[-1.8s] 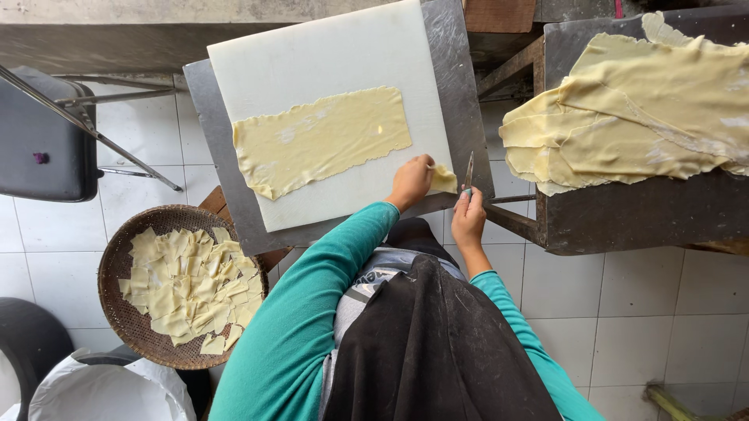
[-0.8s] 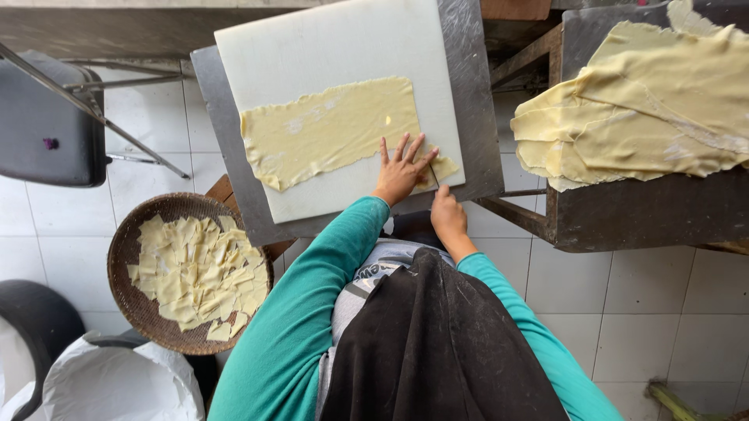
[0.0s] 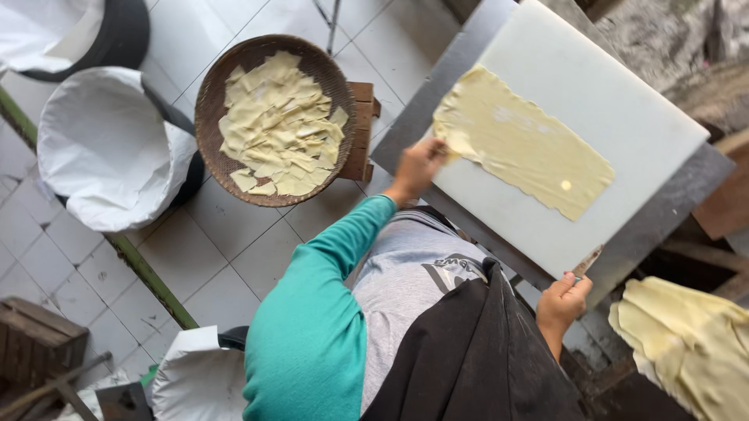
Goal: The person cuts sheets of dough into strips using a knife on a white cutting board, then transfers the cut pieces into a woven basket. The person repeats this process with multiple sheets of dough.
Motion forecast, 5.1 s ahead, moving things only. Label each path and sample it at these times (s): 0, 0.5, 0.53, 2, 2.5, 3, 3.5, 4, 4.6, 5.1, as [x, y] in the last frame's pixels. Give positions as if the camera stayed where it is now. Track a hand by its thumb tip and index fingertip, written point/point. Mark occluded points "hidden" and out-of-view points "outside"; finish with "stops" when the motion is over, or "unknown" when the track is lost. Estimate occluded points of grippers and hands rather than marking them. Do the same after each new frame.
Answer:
small knife with teal handle: [585, 264] [606, 236] [608, 233] [530, 139] [596, 166] [491, 151] [665, 218] [530, 88] [558, 111] [530, 190]
left hand: [444, 154]/[443, 147] [430, 132]/[416, 107] [437, 134]/[425, 110] [466, 142]/[491, 101] [453, 148]/[481, 99] [464, 165]/[492, 120] [455, 156]/[476, 109] [506, 111]/[515, 83] [533, 129]/[545, 96] [538, 135]/[551, 103]
right hand: [568, 279]/[567, 280] [572, 226]/[590, 238] [574, 221]/[595, 236] [555, 151]/[539, 141] [603, 179]/[598, 169] [513, 164]/[500, 159] [673, 239]/[674, 228] [513, 113]/[538, 93] [548, 128]/[566, 109] [518, 213]/[537, 193]

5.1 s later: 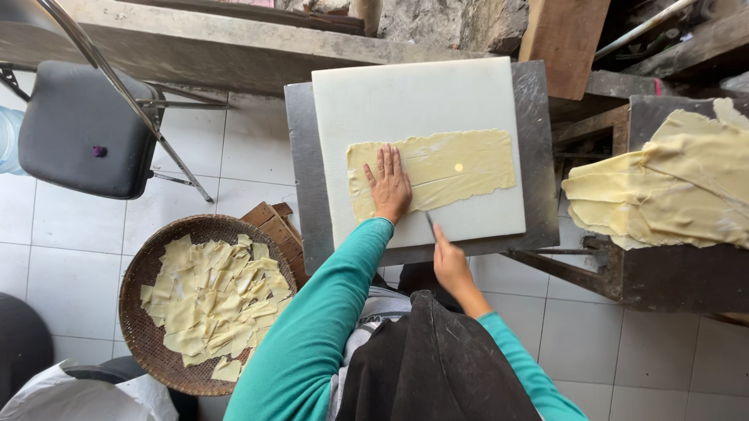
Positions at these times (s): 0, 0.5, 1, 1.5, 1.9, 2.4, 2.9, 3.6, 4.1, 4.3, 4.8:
small knife with teal handle: [431, 223] [446, 209] [472, 142] [524, 228] [521, 227] [515, 238] [401, 250] [303, 270] [455, 248] [499, 212] [678, 165]
white cutting board: [419, 154] [419, 154] [419, 154] [419, 154] [419, 154] [409, 195] [267, 328] [216, 388] [304, 272] [389, 203] [467, 168]
rectangular dough sheet: [431, 173] [431, 173] [431, 173] [431, 173] [431, 173] [414, 211] [285, 313] [161, 329] hidden hidden hidden
left hand: [404, 176]/[394, 150] [428, 168]/[420, 142] [459, 165]/[454, 141] [362, 192]/[339, 181] [329, 239]/[310, 236] [318, 242]/[319, 245] outside/[225, 416] outside [229, 359]/[241, 354] [288, 275]/[294, 274] [346, 224]/[330, 216]
right hand: [437, 245]/[437, 222] [449, 240]/[452, 210] [472, 165]/[476, 145] [516, 225]/[520, 224] [515, 225]/[517, 223] [499, 238]/[499, 242] [398, 269]/[402, 271] [312, 293]/[326, 297] [446, 264]/[450, 271] [489, 222]/[492, 225] [660, 179]/[686, 171]

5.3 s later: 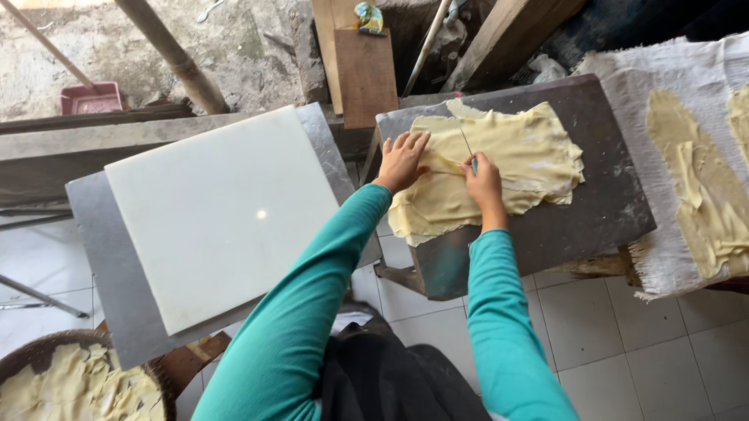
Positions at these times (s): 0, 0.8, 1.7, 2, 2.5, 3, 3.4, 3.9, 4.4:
small knife with teal handle: [469, 150] [561, 141] [355, 229] [332, 228] [213, 266] [371, 213] [228, 291] [361, 240] [233, 237]
rectangular dough sheet: [491, 146] [440, 157] [255, 243] [258, 253] stops
left hand: [426, 171]/[428, 133] [356, 100]/[357, 91] [194, 296]/[201, 295] [209, 292]/[188, 279] [223, 292]/[209, 253] [212, 297]/[203, 258] [226, 316]/[211, 266] [225, 321]/[211, 270] [236, 263]/[208, 242]
right hand: [463, 165]/[470, 161] [544, 161]/[550, 159] [355, 232]/[355, 227] [335, 237]/[337, 220] [235, 261]/[218, 264] [396, 214]/[379, 208] [256, 285]/[236, 286] [384, 241]/[365, 236] [243, 252]/[241, 231]

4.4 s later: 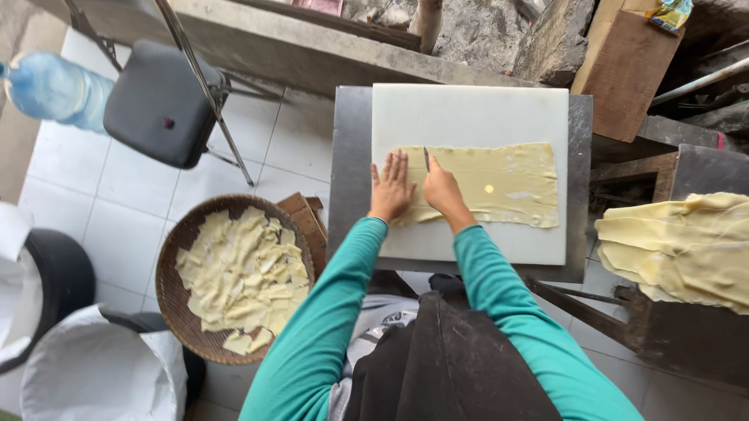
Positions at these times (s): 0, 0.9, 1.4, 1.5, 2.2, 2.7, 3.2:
small knife with teal handle: [426, 159] [436, 146] [472, 175] [472, 145] [504, 130] [521, 242] [561, 233]
left hand: [414, 183]/[402, 154] [426, 173]/[423, 147] [448, 171]/[442, 143] [465, 168]/[458, 139] [491, 167]/[489, 141] [471, 171]/[463, 146] [367, 217]/[360, 217]
right hand: [429, 177]/[433, 157] [438, 168]/[442, 149] [469, 196]/[477, 176] [472, 160]/[479, 139] [504, 150]/[511, 129] [513, 255]/[535, 237] [557, 224]/[562, 230]

